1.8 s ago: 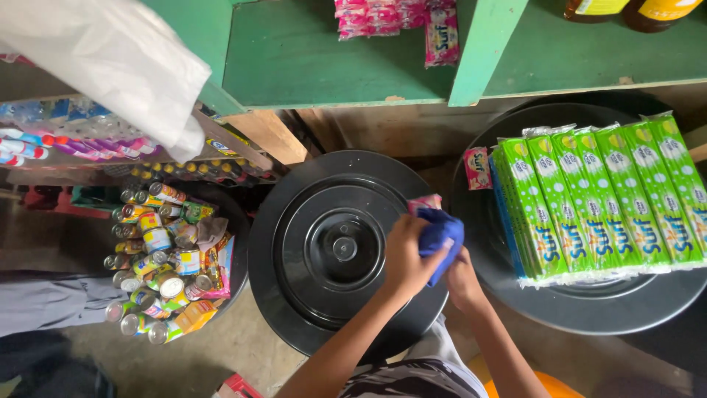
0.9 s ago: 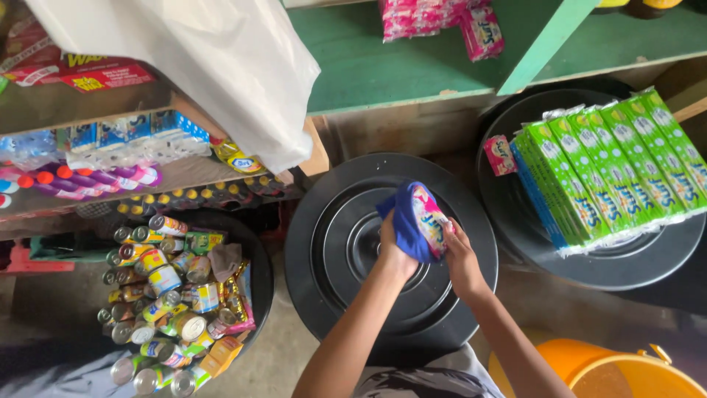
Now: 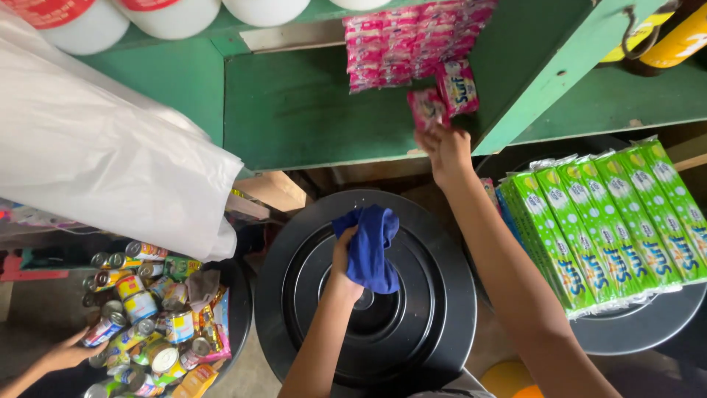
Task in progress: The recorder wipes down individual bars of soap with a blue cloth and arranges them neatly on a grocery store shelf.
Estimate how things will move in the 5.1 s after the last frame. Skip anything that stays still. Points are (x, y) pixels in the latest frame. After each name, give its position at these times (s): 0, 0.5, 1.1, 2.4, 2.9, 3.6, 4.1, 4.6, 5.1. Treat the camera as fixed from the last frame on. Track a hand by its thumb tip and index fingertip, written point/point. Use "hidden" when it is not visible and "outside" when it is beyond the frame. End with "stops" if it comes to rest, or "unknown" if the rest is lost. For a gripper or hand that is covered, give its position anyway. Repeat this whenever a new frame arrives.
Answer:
blue cloth: (371, 245) (372, 251) (416, 247) (448, 249) (310, 259) (369, 265) (326, 263) (348, 234) (362, 228)
pink Surf soap bar: (429, 112) (434, 91) (420, 87) stops
pink Surf soap bar: (488, 190) (488, 190) (488, 190) (401, 227) (359, 284) (396, 210) (397, 112) (383, 88) (375, 103)
left hand: (361, 224)/(367, 226) (359, 230)/(370, 231) (398, 229)/(406, 234) (444, 260)/(431, 238) (344, 263)/(327, 257) (379, 244)/(381, 246) (323, 228)/(312, 236) (347, 203)/(327, 217) (363, 192)/(337, 210)
right hand: (438, 119)/(438, 118) (424, 115)/(434, 103) (493, 218)/(491, 220) (448, 262)/(450, 266) (388, 268)/(391, 274) (409, 235)/(408, 242) (403, 135)/(410, 132) (385, 114)/(395, 113) (391, 126)/(388, 119)

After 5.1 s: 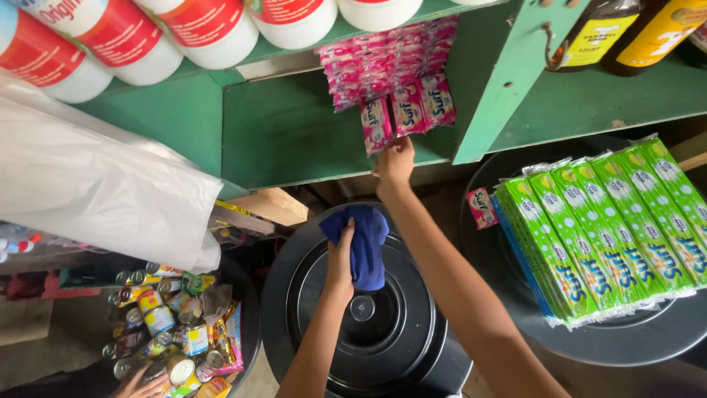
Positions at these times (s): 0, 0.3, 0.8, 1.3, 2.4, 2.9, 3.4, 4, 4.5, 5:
blue cloth: (362, 242) (349, 244) (340, 242) (351, 242) (428, 226) (402, 248) (431, 238) (305, 243) (332, 178) (355, 121)
pink Surf soap bar: (376, 126) (380, 128) (372, 119) (388, 108) (377, 110) stops
pink Surf soap bar: (482, 208) (482, 208) (482, 208) (482, 208) (467, 206) (473, 208) (401, 225) (383, 241) (379, 153) (401, 114)
left hand: (361, 208)/(341, 226) (339, 220)/(340, 226) (339, 210)/(331, 221) (345, 219)/(348, 223) (413, 220)/(402, 229) (393, 230)/(379, 248) (430, 248)/(413, 241) (380, 220)/(370, 206) (390, 170)/(374, 162) (390, 126)/(376, 128)
right hand: (392, 146)/(388, 140) (414, 104)/(401, 100) (361, 148)/(355, 140) (378, 143)/(374, 122) (471, 222)/(483, 235) (459, 221)/(483, 221) (417, 276)/(432, 258) (399, 252)/(414, 208) (407, 168)/(414, 156) (398, 140)/(402, 132)

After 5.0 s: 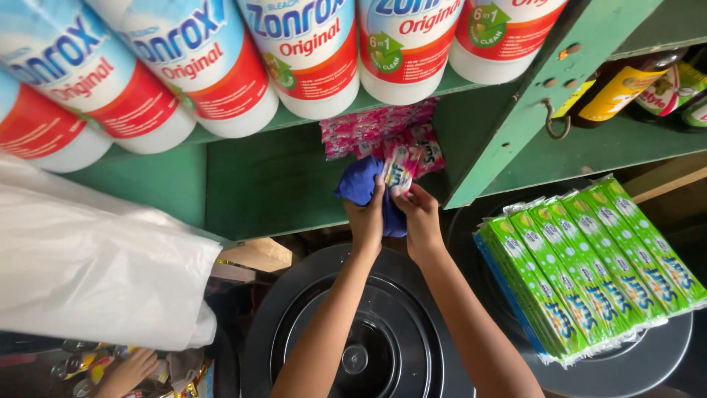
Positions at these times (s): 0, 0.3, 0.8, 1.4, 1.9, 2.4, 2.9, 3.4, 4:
blue cloth: (365, 186) (318, 167) (273, 158) stops
pink Surf soap bar: (398, 152) (398, 152) (398, 152) (398, 152) (398, 152) (392, 149) (388, 147) (384, 145) (414, 119)
pink Surf soap bar: (372, 161) (372, 161) (372, 161) (366, 156) (373, 161) (415, 120) (416, 123) (416, 129) hidden
pink Surf soap bar: (401, 170) (417, 138) (422, 139) (422, 139) (422, 139) (422, 139) hidden hidden hidden
left hand: (385, 176)/(368, 175) (345, 165)/(321, 167) (357, 183)/(337, 159) (379, 166)/(348, 146) (374, 156)/(371, 159) (415, 132)/(401, 124) (416, 139)/(407, 112) (388, 143)/(377, 148) (415, 129)/(403, 122)
right hand: (393, 189)/(396, 180) (423, 155)/(416, 161) (406, 171)/(416, 166) (392, 190)/(397, 175) (385, 189)/(390, 170) (399, 191)/(398, 172) (404, 193)/(404, 176) (400, 191)/(406, 173) (399, 200)/(405, 175)

